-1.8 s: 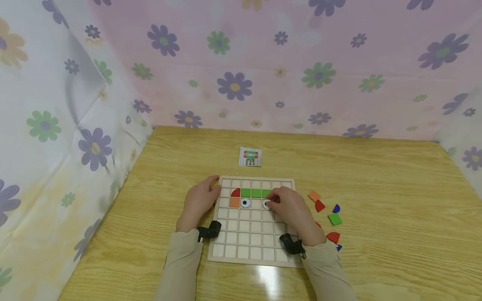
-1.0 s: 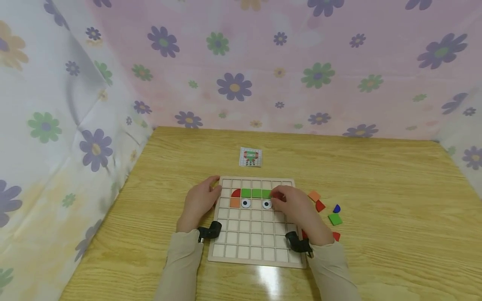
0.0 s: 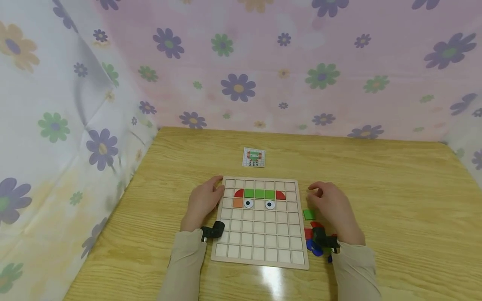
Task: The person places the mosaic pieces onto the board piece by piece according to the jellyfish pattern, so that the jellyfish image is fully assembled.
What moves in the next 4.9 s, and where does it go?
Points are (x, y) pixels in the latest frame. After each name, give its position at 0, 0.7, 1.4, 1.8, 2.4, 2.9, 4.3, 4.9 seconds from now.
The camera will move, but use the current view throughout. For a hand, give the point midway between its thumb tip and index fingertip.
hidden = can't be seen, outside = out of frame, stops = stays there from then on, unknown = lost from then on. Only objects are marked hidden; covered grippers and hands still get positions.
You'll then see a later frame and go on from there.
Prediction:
orange square tile: hidden (316, 195) (311, 188) (298, 192) (282, 203) stops
right hand: (314, 193) (320, 195) (313, 185) (299, 191) (286, 201) (285, 203) (305, 194) (315, 204)

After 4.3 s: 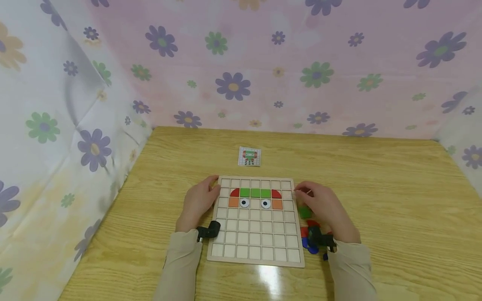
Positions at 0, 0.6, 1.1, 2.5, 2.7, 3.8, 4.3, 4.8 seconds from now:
red quarter-circle tile: hidden (308, 203) (306, 199) (272, 195) (265, 200) (235, 208) (231, 210) (232, 210)
right hand: (300, 193) (310, 202) (310, 201) (272, 199) (265, 201) (236, 207) (233, 210) (233, 211)

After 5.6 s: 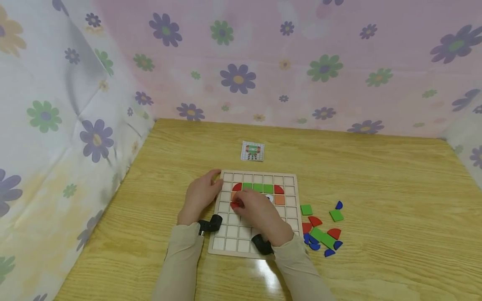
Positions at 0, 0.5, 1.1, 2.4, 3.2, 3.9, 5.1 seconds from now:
green square tile: (307, 210) (307, 210) (307, 210) (306, 209) (306, 206) (305, 204) (282, 194)
right hand: (237, 208) (244, 205) (260, 203) (310, 205) (312, 207) (310, 206) (286, 193)

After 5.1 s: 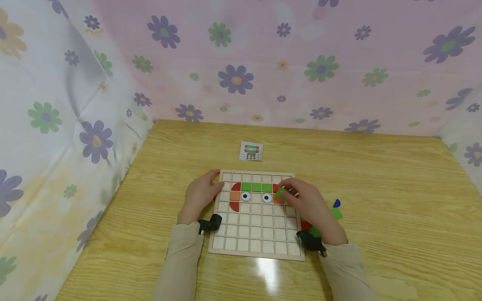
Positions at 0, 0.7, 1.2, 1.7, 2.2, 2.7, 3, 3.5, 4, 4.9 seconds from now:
green square tile: (281, 193) (260, 200) (252, 201) (246, 205) (245, 207) (248, 203) stops
right hand: (284, 192) (263, 197) (255, 199) (249, 203) (248, 206) (250, 204) (258, 201) (279, 201) (309, 197) (340, 210)

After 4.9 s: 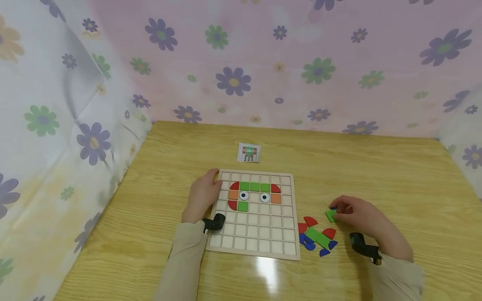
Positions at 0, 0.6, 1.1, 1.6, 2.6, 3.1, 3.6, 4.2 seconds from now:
green square tile: (331, 215) (330, 216) (325, 215) (318, 207) (292, 200) (274, 195) (264, 198) (258, 203)
right hand: (336, 212) (335, 217) (332, 218) (323, 206) (295, 198) (278, 194) (268, 196) (263, 202)

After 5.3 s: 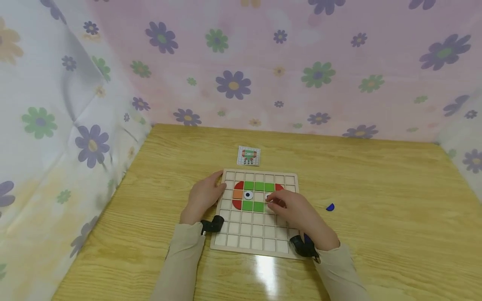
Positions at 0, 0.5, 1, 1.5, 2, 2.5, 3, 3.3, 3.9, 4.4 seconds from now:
green square tile: (314, 236) (314, 236) (314, 236) (314, 236) (317, 233) (317, 232) (313, 235) (309, 234) (299, 224) (294, 222)
right hand: (272, 205) (288, 207) (313, 206) (318, 233) (318, 238) (320, 236) (316, 238) (310, 233) (301, 222) (296, 218)

